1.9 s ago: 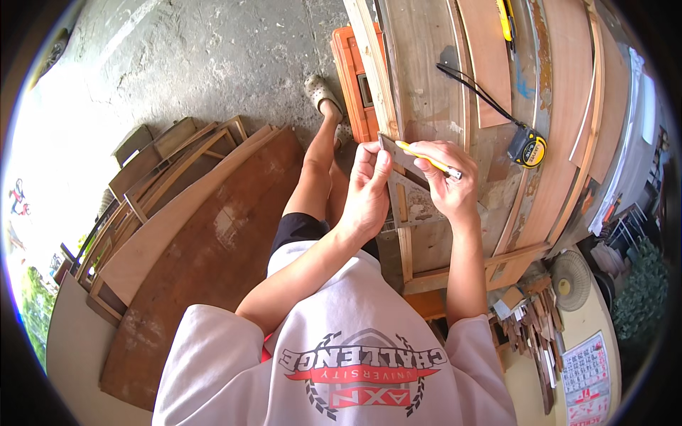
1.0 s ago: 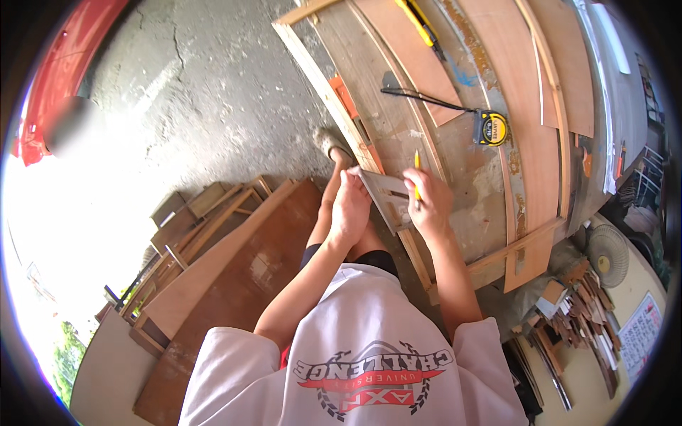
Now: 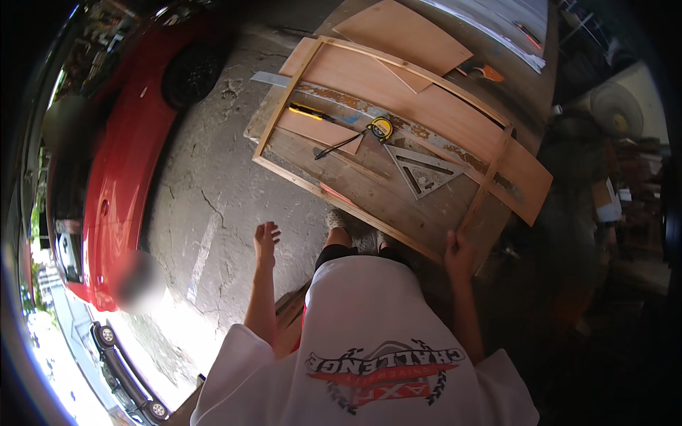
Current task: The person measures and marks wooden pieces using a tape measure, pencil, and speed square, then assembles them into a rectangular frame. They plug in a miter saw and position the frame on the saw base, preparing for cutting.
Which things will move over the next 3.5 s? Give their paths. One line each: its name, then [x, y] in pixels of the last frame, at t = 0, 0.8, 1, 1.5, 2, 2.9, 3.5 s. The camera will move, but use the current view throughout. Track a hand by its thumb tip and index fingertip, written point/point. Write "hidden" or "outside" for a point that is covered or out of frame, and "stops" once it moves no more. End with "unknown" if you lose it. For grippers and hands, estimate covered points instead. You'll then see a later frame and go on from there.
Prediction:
rectangular wooden frame: [286, 96] [293, 98] [288, 100] [280, 113] [338, 158] [366, 218] [373, 222]
left hand: [268, 222]/[273, 224] [291, 104]/[288, 108] [286, 105]/[291, 110] [275, 139]/[285, 143] [367, 205]/[362, 202] [388, 231]/[378, 222] [352, 235]/[356, 236]
right hand: [449, 235]/[450, 240] [398, 230]/[392, 235] [409, 235]/[405, 239] [489, 224]/[487, 215] [549, 148]/[538, 151] [512, 129]/[515, 130] [388, 134]/[374, 133]

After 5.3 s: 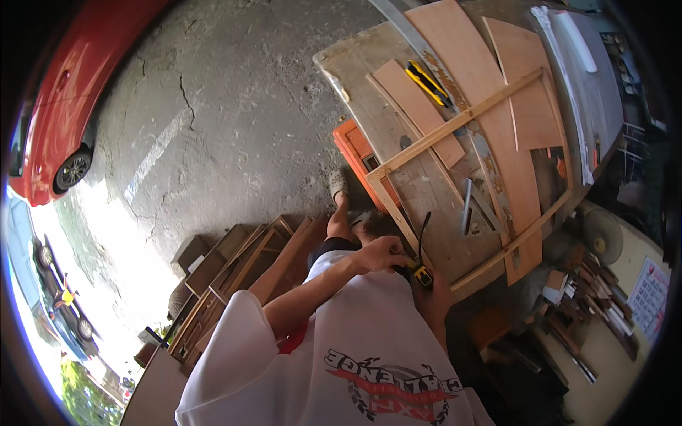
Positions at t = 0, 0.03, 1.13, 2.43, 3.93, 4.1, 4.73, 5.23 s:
yellow and black tape measure: [422, 276] [425, 277] [452, 302] [447, 302] stops
left hand: [406, 256]/[397, 253] [403, 254]/[394, 251] [361, 174]/[359, 169] [440, 296]/[434, 295] [435, 304]/[431, 305] [434, 305]/[431, 306] [438, 301]/[436, 301] [438, 302]/[436, 300]
right hand: [418, 282]/[432, 270] [421, 286]/[435, 274] [442, 310]/[451, 305] [440, 309]/[451, 297] [427, 264]/[425, 262] stops

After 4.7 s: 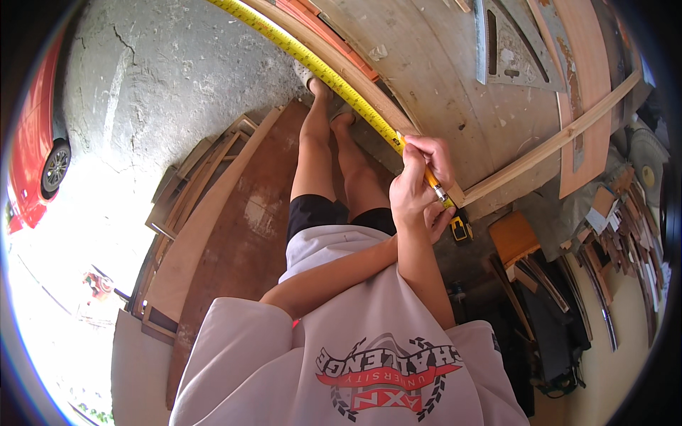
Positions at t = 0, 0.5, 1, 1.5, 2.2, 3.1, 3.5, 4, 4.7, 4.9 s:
metal speed square: [513, 51] [513, 51] [513, 51] [513, 51] [513, 51] [512, 38] [515, 41] [627, 65] [355, 31] [355, 29]
yellow pencil: [428, 175] [429, 173] [429, 174] [430, 174] [501, 179] hidden hidden hidden [433, 160] [418, 150]
yellow and black tape measure: [459, 229] [459, 229] [459, 229] [459, 229] [436, 220] [561, 175] [581, 170] [570, 128] [546, 106] [546, 106]
left hand: [450, 220]/[447, 218] [450, 220]/[447, 217] [449, 221]/[447, 217] [450, 222]/[449, 216] [424, 208]/[423, 206] [487, 35]/[459, 31] [502, 16]/[478, 18] [535, 100]/[538, 37] [295, 83]/[323, 72] [295, 75]/[317, 67]
right hand: [411, 146]/[406, 141] [414, 144]/[408, 140] [414, 145]/[408, 141] [416, 145]/[408, 142] [507, 168]/[493, 146] [590, 189]/[585, 156] [603, 180]/[605, 167] [564, 112]/[586, 116] [396, 150]/[419, 123] [383, 141]/[406, 115]

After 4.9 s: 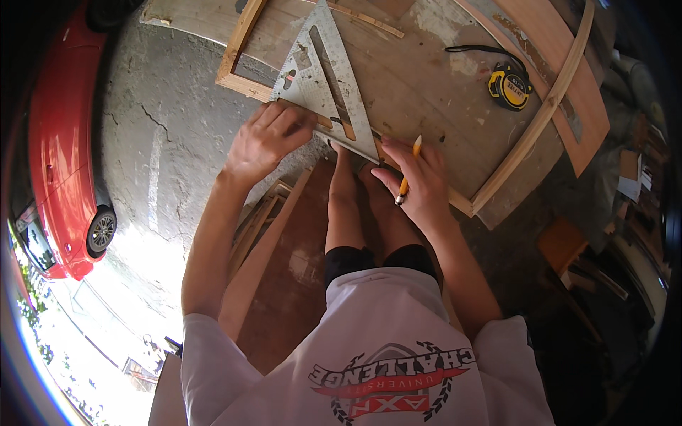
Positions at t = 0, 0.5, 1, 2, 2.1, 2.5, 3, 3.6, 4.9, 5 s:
yellow pencil: [409, 170] [407, 170] [408, 170] [403, 172] [402, 172] [443, 171] [419, 176] [403, 169] [401, 178] [404, 195]
left hand: [295, 134]/[309, 124] [300, 129]/[313, 117] [299, 134]/[313, 117] [326, 132]/[293, 119] [332, 134]/[311, 133] [346, 139]/[339, 138] stops
right hand: [379, 172]/[387, 143] [381, 166]/[385, 144] [381, 166]/[385, 143] [377, 167]/[383, 166] [380, 167]/[384, 167] [429, 163]/[420, 138] [402, 165]/[404, 155] [390, 165]/[392, 152] [389, 177]/[390, 160] [397, 188]/[396, 171]

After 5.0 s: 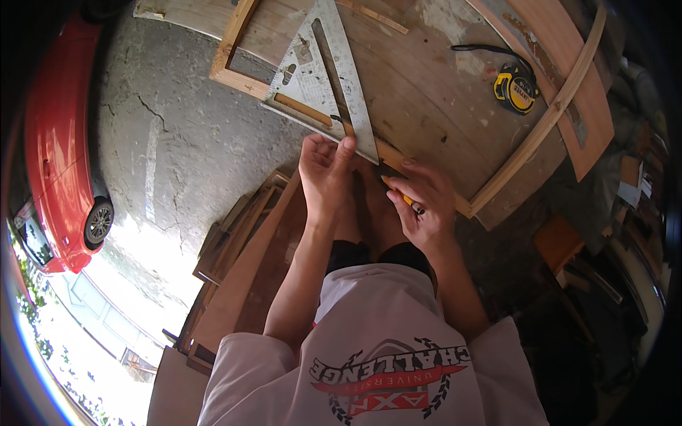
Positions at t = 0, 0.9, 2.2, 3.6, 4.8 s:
metal speed square: [321, 85] [323, 88] hidden outside outside
yellow pencil: [403, 196] hidden hidden hidden outside
yellow and black tape measure: [516, 88] [516, 88] outside hidden hidden
right hand: [396, 188]/[395, 171] [497, 128]/[526, 108] outside [255, 122]/[251, 127] outside

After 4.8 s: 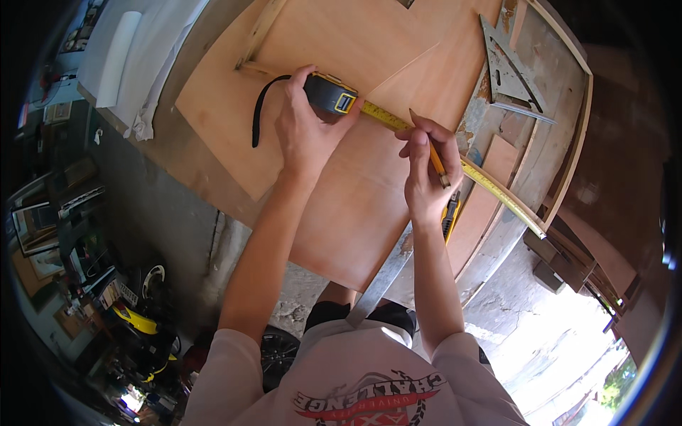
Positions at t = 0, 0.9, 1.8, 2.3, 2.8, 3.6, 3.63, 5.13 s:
metal speed square: [509, 77] [509, 77] [509, 77] [509, 77] [509, 77] [510, 76] [512, 76] [481, 164]
yellow pencil: [436, 160] [438, 166] [440, 167] [442, 167] [440, 168] [539, 81] [542, 82] [521, 117]
yellow and black tape measure: [330, 96] [332, 99] [334, 100] hidden hidden [327, 206] [326, 215] [544, 76]
right hand: [421, 134]/[421, 122] [418, 143]/[411, 140] [419, 142]/[412, 139] [420, 144]/[413, 141] [421, 143]/[413, 140] [520, 76]/[530, 71] [524, 75]/[531, 73] [501, 131]/[502, 130]

